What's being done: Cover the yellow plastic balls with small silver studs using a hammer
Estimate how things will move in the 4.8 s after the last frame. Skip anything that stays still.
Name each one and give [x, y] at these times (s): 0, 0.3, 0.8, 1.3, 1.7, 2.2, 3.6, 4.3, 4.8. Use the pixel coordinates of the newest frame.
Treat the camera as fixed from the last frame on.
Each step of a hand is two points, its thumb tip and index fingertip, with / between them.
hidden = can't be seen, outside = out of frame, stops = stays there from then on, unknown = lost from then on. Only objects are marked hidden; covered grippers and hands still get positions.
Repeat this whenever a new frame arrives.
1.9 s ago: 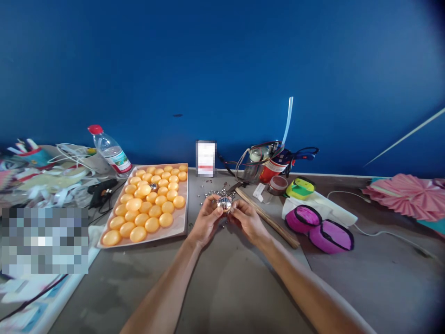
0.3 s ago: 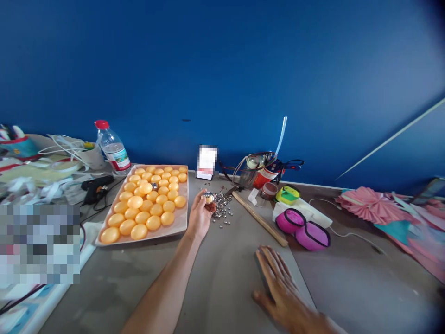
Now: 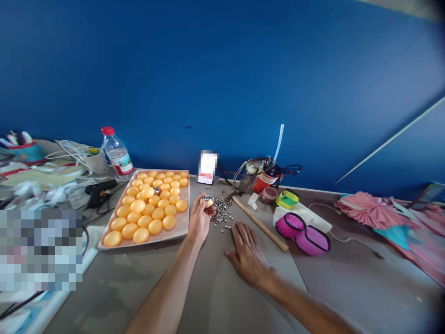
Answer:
yellow plastic ball partly covered with silver studs: [208, 201] [209, 201] [209, 202] [213, 204] [214, 205] [215, 204] [220, 205] stops
pile of small silver studs: [222, 210] [219, 207] [220, 207] [228, 202] stops
left hand: [205, 199]/[205, 193] [206, 199]/[206, 193] [206, 199]/[206, 193] [211, 201]/[210, 195] [211, 201]/[210, 196] [213, 201]/[211, 196] [221, 205]/[217, 200] [224, 208]/[221, 200] [224, 212]/[220, 202]
right hand: [229, 251]/[232, 227] [217, 218]/[223, 202] [224, 213]/[224, 207] [229, 209]/[225, 212] [226, 217]/[224, 212] [231, 211]/[229, 212] [232, 205]/[231, 204] [232, 207]/[231, 209] [229, 209]/[228, 210]

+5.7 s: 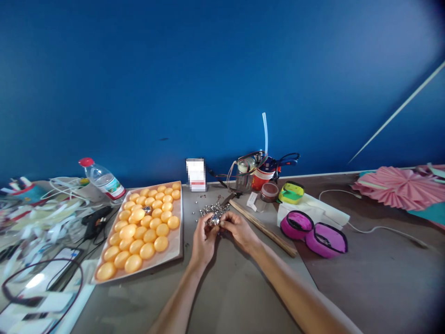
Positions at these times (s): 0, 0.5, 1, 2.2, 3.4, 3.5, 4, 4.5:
left hand: [218, 227]/[213, 215] [210, 219]/[206, 209] [213, 222]/[208, 210] [201, 218]/[206, 209] [215, 223]/[210, 209] [216, 223]/[209, 210] [220, 227]/[214, 214] [217, 228]/[215, 214]
right hand: [219, 223]/[223, 223] [227, 216]/[226, 215] [228, 220]/[225, 223] [226, 215]/[226, 214] [223, 218]/[224, 219] [222, 219]/[223, 217] [220, 220]/[222, 223] [220, 222]/[222, 224]

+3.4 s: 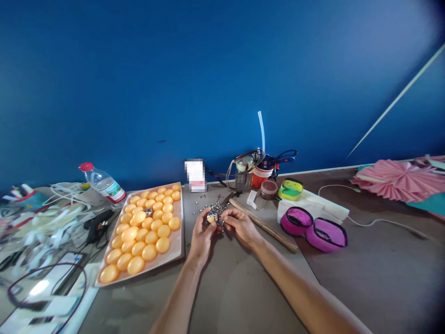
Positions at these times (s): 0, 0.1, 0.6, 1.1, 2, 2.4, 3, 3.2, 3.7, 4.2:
left hand: [216, 222]/[210, 209] [216, 222]/[209, 210] [221, 226]/[215, 213] [217, 227]/[215, 214] [217, 227]/[216, 213] [217, 229]/[217, 214] [217, 229]/[217, 215] [217, 228]/[217, 216] [216, 223]/[213, 213] [205, 218]/[203, 212]

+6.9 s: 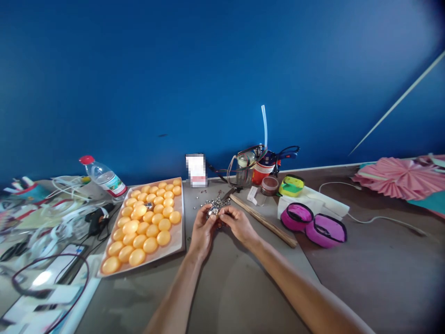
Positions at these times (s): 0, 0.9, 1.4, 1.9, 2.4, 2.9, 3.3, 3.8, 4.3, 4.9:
left hand: [214, 216]/[211, 206] [216, 216]/[211, 208] [205, 211]/[203, 206] [203, 211]/[200, 206] [204, 210]/[202, 206] [204, 210]/[203, 204] [205, 211]/[204, 205] [211, 214]/[208, 206] [214, 215]/[209, 207] [215, 216]/[210, 208]
right hand: [220, 216]/[220, 217] [220, 214]/[224, 215] [232, 211]/[228, 209] [234, 213]/[228, 211] unknown

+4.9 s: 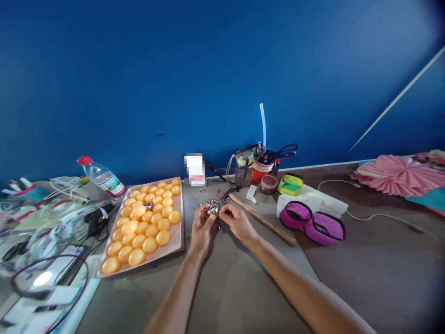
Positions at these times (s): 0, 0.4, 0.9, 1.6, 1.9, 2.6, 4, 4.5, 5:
left hand: [214, 215]/[209, 207] [215, 217]/[211, 208] [204, 210]/[204, 203] [202, 209]/[202, 203] [203, 210]/[204, 204] [206, 212]/[206, 205] [213, 216]/[212, 205] [214, 219]/[210, 208] [211, 215]/[210, 206]
right hand: [219, 215]/[221, 216] [219, 214]/[222, 214] [234, 205]/[230, 202] [234, 213]/[228, 213] [230, 213]/[227, 215] [226, 205]/[227, 208] [219, 213]/[220, 215] [220, 215]/[222, 214] [224, 209]/[227, 210]

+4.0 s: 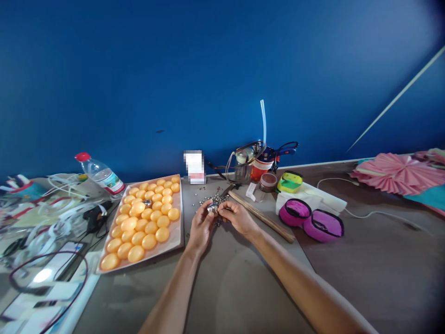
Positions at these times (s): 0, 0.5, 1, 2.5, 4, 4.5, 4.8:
right hand: [219, 210]/[219, 212] [220, 212]/[221, 211] [223, 207]/[227, 207] [227, 208]/[224, 209] [219, 211]/[220, 214] stops

